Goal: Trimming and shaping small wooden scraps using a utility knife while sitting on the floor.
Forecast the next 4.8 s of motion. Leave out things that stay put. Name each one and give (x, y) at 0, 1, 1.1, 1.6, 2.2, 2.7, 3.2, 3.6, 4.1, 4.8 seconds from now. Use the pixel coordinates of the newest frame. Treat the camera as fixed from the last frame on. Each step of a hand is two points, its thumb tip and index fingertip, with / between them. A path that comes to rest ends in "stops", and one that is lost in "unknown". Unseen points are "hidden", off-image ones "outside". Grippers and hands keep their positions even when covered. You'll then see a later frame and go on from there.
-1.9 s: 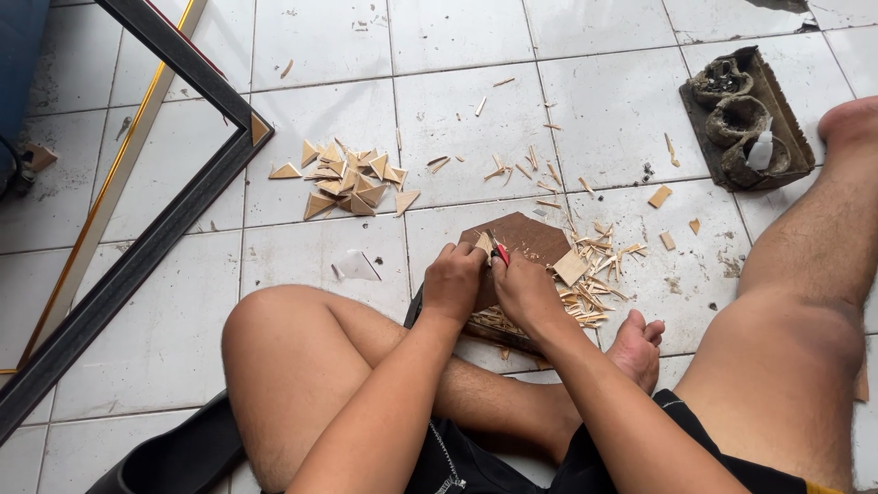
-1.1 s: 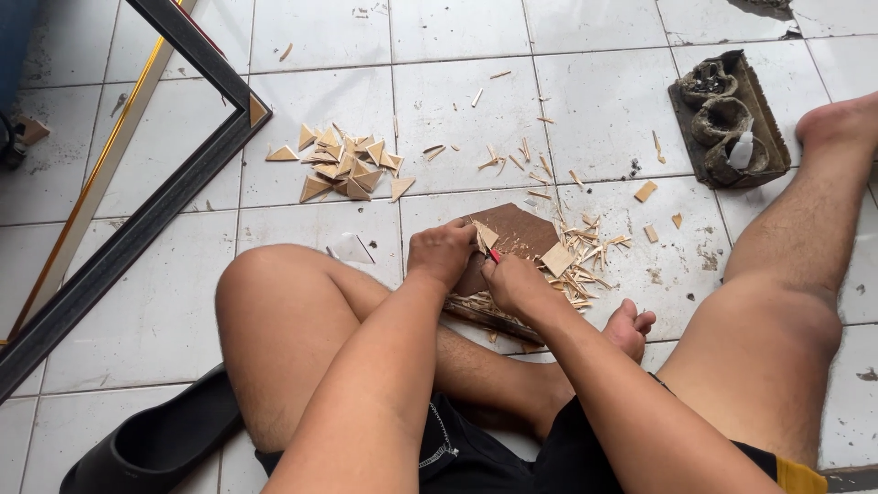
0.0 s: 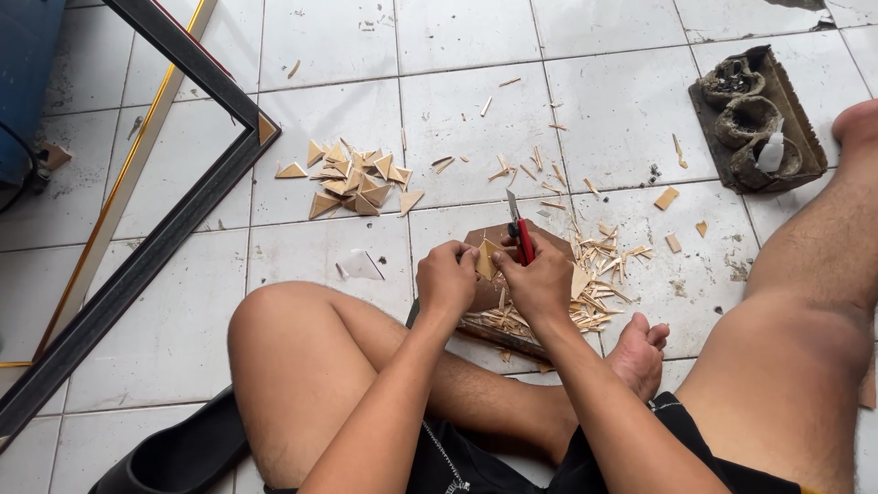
red utility knife: (523, 236) (531, 253) (528, 253) (511, 246) (505, 249) (530, 236) (491, 271) (494, 274) (498, 266) (534, 261)
small wooden triangle: (484, 259) (478, 261) (477, 260) (480, 276) (480, 260) (459, 242) (468, 255) (467, 257) (462, 258) (492, 255)
small wooden triangle: (491, 258) (487, 256) (486, 256) (488, 267) (489, 261) (510, 250) (526, 249) stops
left hand: (472, 255)/(477, 260) (471, 249)/(479, 256) (472, 251)/(476, 255) (480, 255)/(482, 277) (488, 269)/(473, 259) (455, 250)/(459, 248) (460, 264)/(461, 260) (461, 267)/(462, 263) (463, 266)/(464, 263) (481, 267)/(478, 238)
right hand: (499, 256)/(504, 245) (496, 252)/(518, 247) (496, 253)/(516, 247) (483, 273)/(492, 262) (494, 262)/(500, 252) (513, 247)/(521, 236) (485, 278)/(505, 293) (495, 284)/(511, 299) (500, 276)/(511, 301) (510, 255)/(513, 265)

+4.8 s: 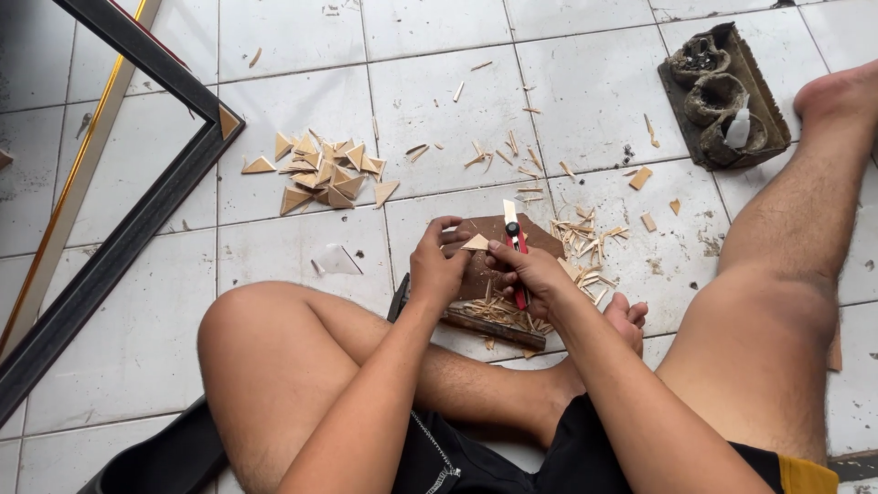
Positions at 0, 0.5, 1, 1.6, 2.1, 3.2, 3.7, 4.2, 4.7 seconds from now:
red utility knife: (517, 247) (495, 243) (501, 275) (493, 274) (490, 273) (484, 268) (483, 263) (527, 246) (519, 246)
left hand: (464, 255)/(460, 225) (465, 239)/(475, 261) (455, 244)/(467, 260) (454, 246)/(466, 259) (455, 249)/(465, 258) (454, 249)/(467, 257) (452, 250)/(465, 258) (457, 241)/(469, 260) (485, 249)/(487, 267)
right hand: (493, 242)/(496, 252) (477, 246)/(484, 272) (490, 274)/(511, 301) (488, 274)/(504, 301) (486, 274)/(502, 299) (479, 270)/(503, 291) (482, 264)/(504, 289) (506, 249)/(515, 275) (498, 244)/(499, 259)

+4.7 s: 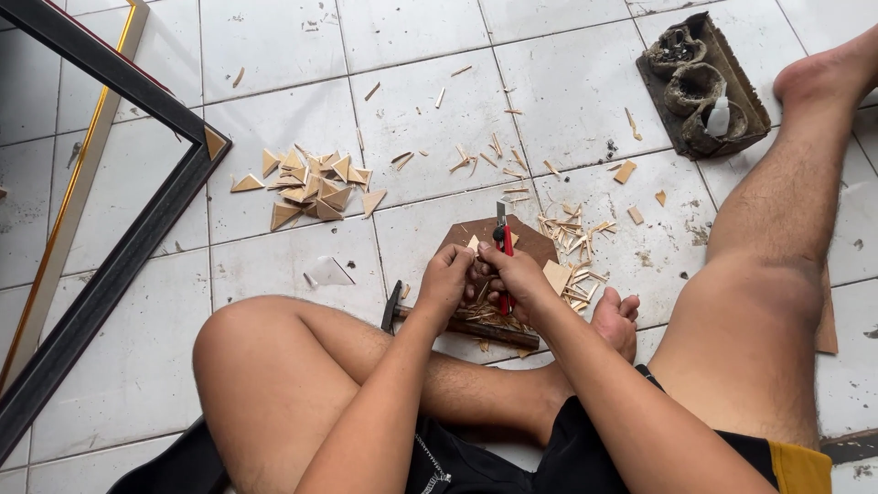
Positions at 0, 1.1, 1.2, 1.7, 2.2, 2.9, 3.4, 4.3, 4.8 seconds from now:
red utility knife: (505, 246) (492, 277) (491, 276) (484, 272) (474, 260) (518, 233) (501, 243) (484, 265) (482, 266)
small wooden triangle: (473, 246) (459, 255) (459, 255) (459, 255) (456, 257) (375, 197) (387, 195) stops
small wooden triangle: (513, 237) (513, 237) (513, 237) (513, 237) (513, 237) (489, 237) (473, 237) (459, 248) (457, 250)
left hand: (471, 251)/(474, 268) (450, 257)/(460, 263) (450, 258)/(460, 262) (449, 257)/(459, 261) (447, 260)/(457, 265) (380, 218)/(380, 207) (471, 252)/(467, 253) (444, 260)/(451, 252) (444, 260)/(449, 252)
right hand: (483, 244)/(486, 260) (478, 275)/(492, 284) (477, 275)/(493, 288) (479, 276)/(495, 291) (475, 264)/(487, 284) (499, 250)/(514, 243) (484, 242)/(484, 244) (483, 265)/(499, 283) (481, 268)/(496, 290)

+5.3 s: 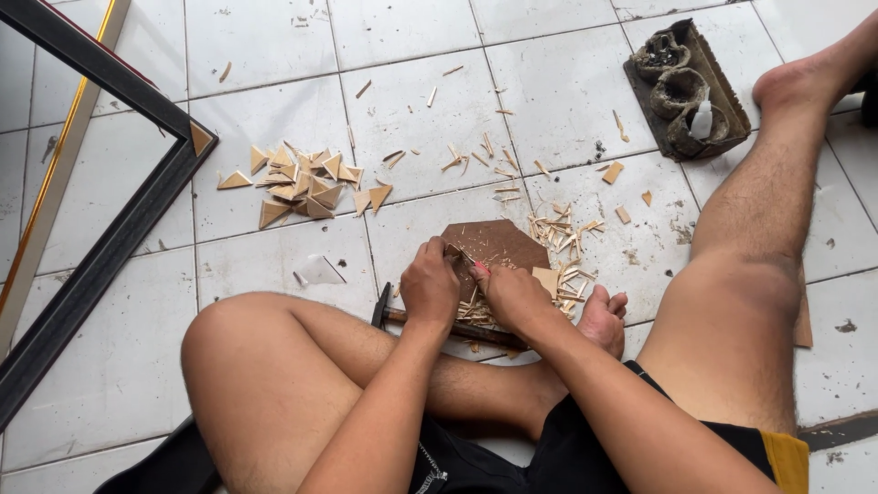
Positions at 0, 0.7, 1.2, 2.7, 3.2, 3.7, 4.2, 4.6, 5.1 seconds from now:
red utility knife: (477, 266) (498, 236) (495, 256) (474, 265) (514, 246) (501, 238) (501, 239) (484, 253) (488, 276)
left hand: (441, 260)/(444, 251) (470, 262)/(471, 266) (447, 251)/(453, 262) (446, 255)/(446, 266) (451, 252)/(448, 265) (472, 241)/(470, 243) (465, 250)/(460, 248) (445, 249)/(454, 263) (442, 256)/(451, 262)
right hand: (477, 270)/(491, 290) (479, 248)/(483, 247) (481, 255)/(488, 266) (467, 268)/(487, 285) (511, 229)/(495, 256) (473, 249)/(477, 244) (480, 247)/(483, 247) (463, 264)/(474, 266) (480, 276)/(490, 290)

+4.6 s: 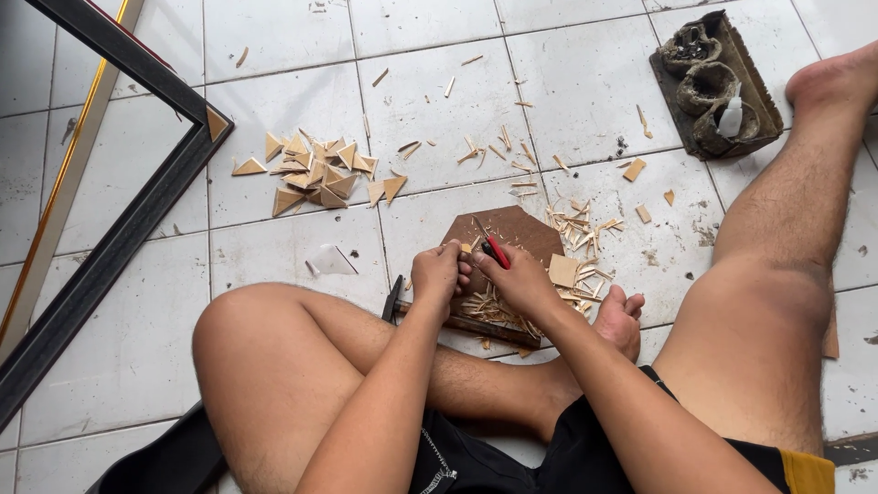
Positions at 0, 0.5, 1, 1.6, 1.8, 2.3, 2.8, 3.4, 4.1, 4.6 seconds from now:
red utility knife: (494, 250) (498, 273) (493, 273) (481, 260) (478, 258) (485, 272) (476, 261) (500, 262) (557, 237) (575, 224)
small wooden triangle: (465, 250) (463, 249) (462, 249) (462, 250) (461, 251) (462, 251) (461, 252) (458, 248) (283, 106) (283, 106)
small wooden square: (562, 270) (562, 270) (562, 270) (562, 270) (562, 270) (562, 270) (562, 270) (562, 270) (558, 261) (553, 245)
left hand: (455, 245)/(463, 259) (452, 252)/(460, 259) (451, 252)/(459, 258) (452, 252)/(459, 258) (451, 251)/(458, 258) (451, 251)/(458, 260) (449, 254)/(458, 262) (446, 249)/(459, 261) (453, 247)/(452, 241) (474, 273)/(443, 221)
right hand: (473, 261)/(484, 263) (489, 273)/(499, 288) (484, 274)/(497, 289) (478, 264)/(493, 285) (476, 262)/(491, 288) (478, 272)/(493, 295) (471, 266)/(490, 289) (498, 265)/(505, 295) (546, 277)/(562, 237) (549, 239)/(563, 244)

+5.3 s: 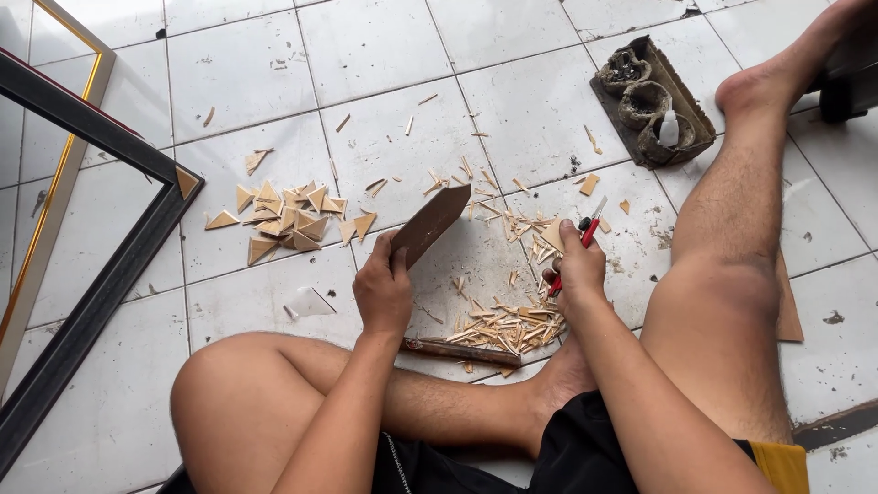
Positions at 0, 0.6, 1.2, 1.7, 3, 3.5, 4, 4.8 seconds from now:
red utility knife: (586, 237) (589, 236) (485, 241) (489, 251) (444, 269) (442, 269) (463, 309) (456, 270)
brown octagonal board: (428, 228) (439, 224) (451, 271) (462, 269) stops
small wooden square: (554, 235) (556, 235) (443, 259) (442, 254) (435, 262) (441, 261) (441, 270) (433, 259)
left hand: (396, 251)/(402, 237) (409, 255)/(411, 247) (407, 272)/(401, 248) (437, 279)/(443, 260) (429, 277)/(424, 278) (427, 275)/(422, 274) (427, 279)/(423, 280) (424, 273)/(425, 255)
right hand: (567, 223)/(569, 235) (570, 225)/(572, 235) (474, 249)/(473, 247) (486, 262)/(481, 263) (448, 284)/(459, 285) (447, 282)/(459, 284) (472, 325)/(482, 329) (457, 285)/(463, 290)

